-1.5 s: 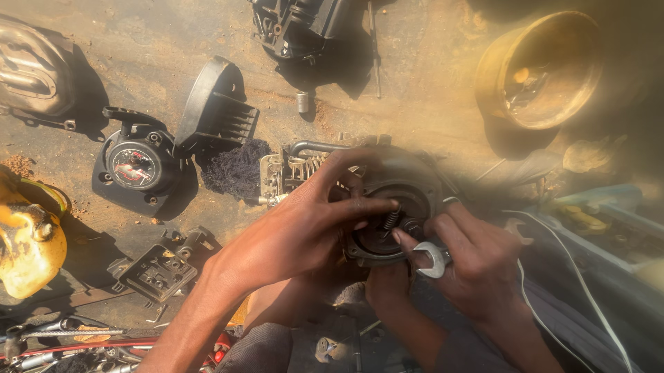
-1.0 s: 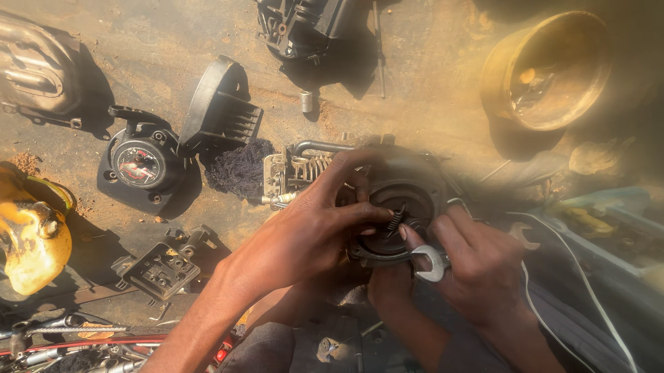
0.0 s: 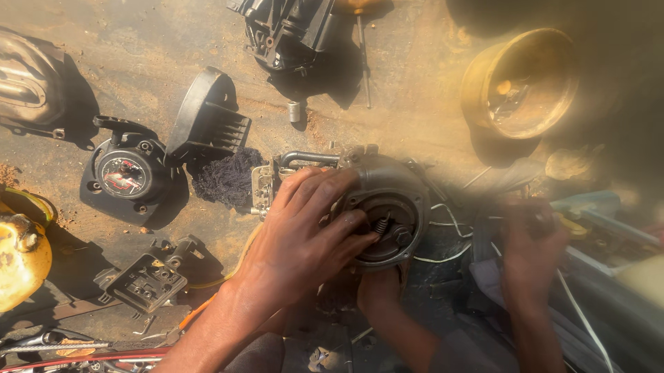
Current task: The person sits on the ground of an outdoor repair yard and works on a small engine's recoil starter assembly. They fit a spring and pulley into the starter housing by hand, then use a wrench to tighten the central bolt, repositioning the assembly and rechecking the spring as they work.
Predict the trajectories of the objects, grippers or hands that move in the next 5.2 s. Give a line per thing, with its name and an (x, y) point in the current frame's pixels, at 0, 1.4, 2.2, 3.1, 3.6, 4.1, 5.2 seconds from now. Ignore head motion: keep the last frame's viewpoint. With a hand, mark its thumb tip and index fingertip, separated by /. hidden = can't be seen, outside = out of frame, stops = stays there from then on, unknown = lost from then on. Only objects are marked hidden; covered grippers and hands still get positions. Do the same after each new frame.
silver open-end wrench: (539, 220) (511, 239) (479, 242) (472, 267) (466, 252) (458, 260) (436, 248)
pale green plastic wedge: hidden (296, 124) (331, 140) hidden hidden hidden hidden
left hand: (367, 240)/(365, 210) (321, 142)/(303, 118) (339, 147)/(331, 126) (337, 131)/(334, 137) (337, 137)/(334, 140) (342, 137)/(334, 139) (342, 140)/(335, 139)
right hand: (509, 202)/(507, 207) (469, 232)/(475, 218) (438, 229)/(443, 214) (408, 255)/(420, 230) (403, 236)/(428, 241) (402, 241)/(421, 244) (364, 244)/(376, 221)

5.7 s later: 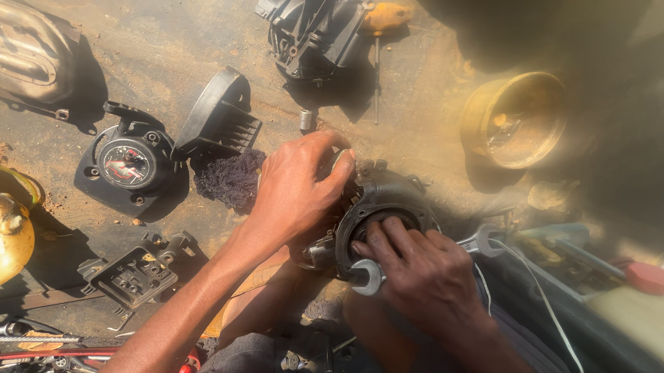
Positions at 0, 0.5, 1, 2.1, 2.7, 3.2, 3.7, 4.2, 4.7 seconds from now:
silver open-end wrench: (427, 259) (473, 291) (433, 264) (419, 256) (472, 267) (473, 262) (464, 266) (462, 285) (460, 245)
right hand: (359, 245)/(375, 228) (418, 270)/(437, 245) (377, 255)/(370, 228) (358, 236)/(378, 233) (455, 256)/(441, 234) (449, 260)/(443, 239) (434, 264)/(433, 254) (438, 281)/(436, 274) (440, 254)/(441, 239)

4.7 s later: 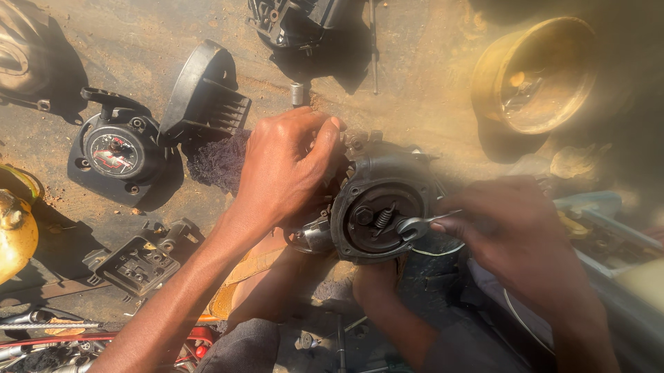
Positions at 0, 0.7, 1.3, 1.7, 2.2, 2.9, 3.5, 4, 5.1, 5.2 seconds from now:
silver open-end wrench: (465, 216) (469, 222) (476, 255) (465, 218) (447, 261) (466, 214) (456, 261) (471, 212) (467, 228) (469, 238)
left hand: (336, 123)/(332, 126) (331, 236)/(336, 130) (334, 231)/(338, 136) (332, 233)/(336, 138) (336, 232)/(337, 138) stops
right hand: (442, 226)/(443, 210) (442, 230)/(451, 212) (451, 250)/(455, 244) (441, 228)/(452, 201) (422, 245)/(425, 250) (447, 225)/(451, 208) (439, 251)/(440, 242) (453, 223)/(457, 208) (455, 239)/(463, 221) (450, 240)/(458, 224)

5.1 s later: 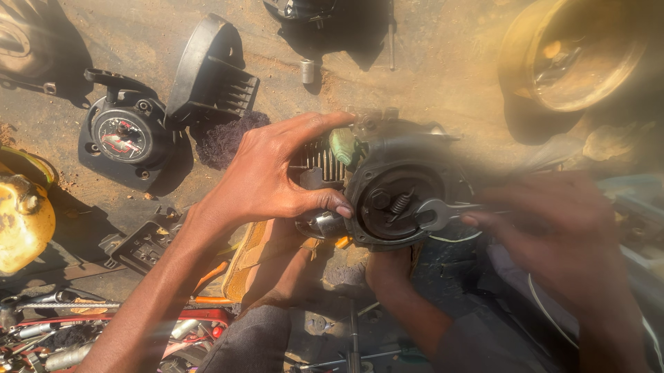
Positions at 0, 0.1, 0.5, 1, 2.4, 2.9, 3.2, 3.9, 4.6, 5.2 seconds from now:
silver open-end wrench: (490, 211) (491, 222) (487, 235) (483, 234) (478, 224) (473, 236) (471, 237) (460, 180) (472, 217) (446, 167)
right hand: (476, 224)/(486, 205) (470, 225)/(480, 207) (463, 235)/(468, 219) (456, 233)/(457, 219) (458, 233)/(477, 231) (448, 233)/(470, 245) (446, 236)/(463, 239) (441, 197)/(453, 168) (463, 223)/(475, 219) (444, 182)/(449, 148)

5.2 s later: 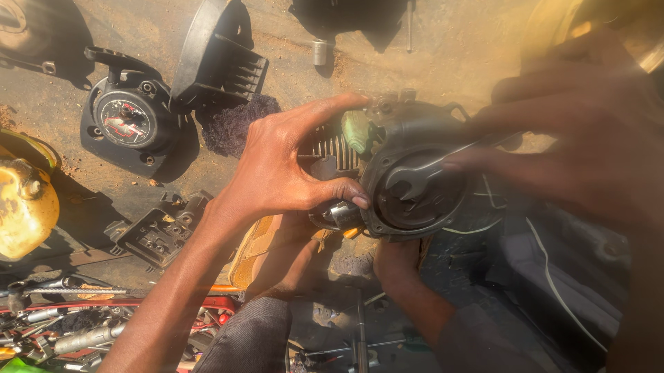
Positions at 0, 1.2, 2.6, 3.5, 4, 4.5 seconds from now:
silver open-end wrench: (467, 153) (465, 153) (464, 148) (483, 185) (493, 173) (474, 139)
right hand: (465, 168)/(471, 133) (461, 170)/(480, 141) (467, 155)/(467, 133) (460, 198)/(490, 160) (474, 186)/(492, 159) (477, 161)/(479, 123)

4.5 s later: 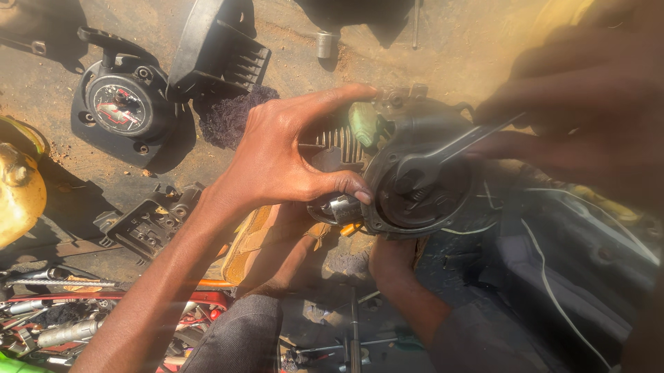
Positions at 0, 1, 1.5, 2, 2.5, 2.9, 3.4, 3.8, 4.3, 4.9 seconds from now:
silver open-end wrench: (477, 136) (428, 133) (469, 150) (442, 126) (415, 132) (456, 123) (481, 158) (492, 158) (413, 267) (394, 263)
right hand: (479, 158)/(482, 120) (441, 155)/(433, 111) (470, 174)/(467, 118) (440, 143)/(439, 106) (430, 147)/(429, 106) (434, 158)/(443, 106) (482, 178)/(488, 147) (498, 158)/(500, 137) (401, 294)/(389, 278) (394, 280)/(371, 268)

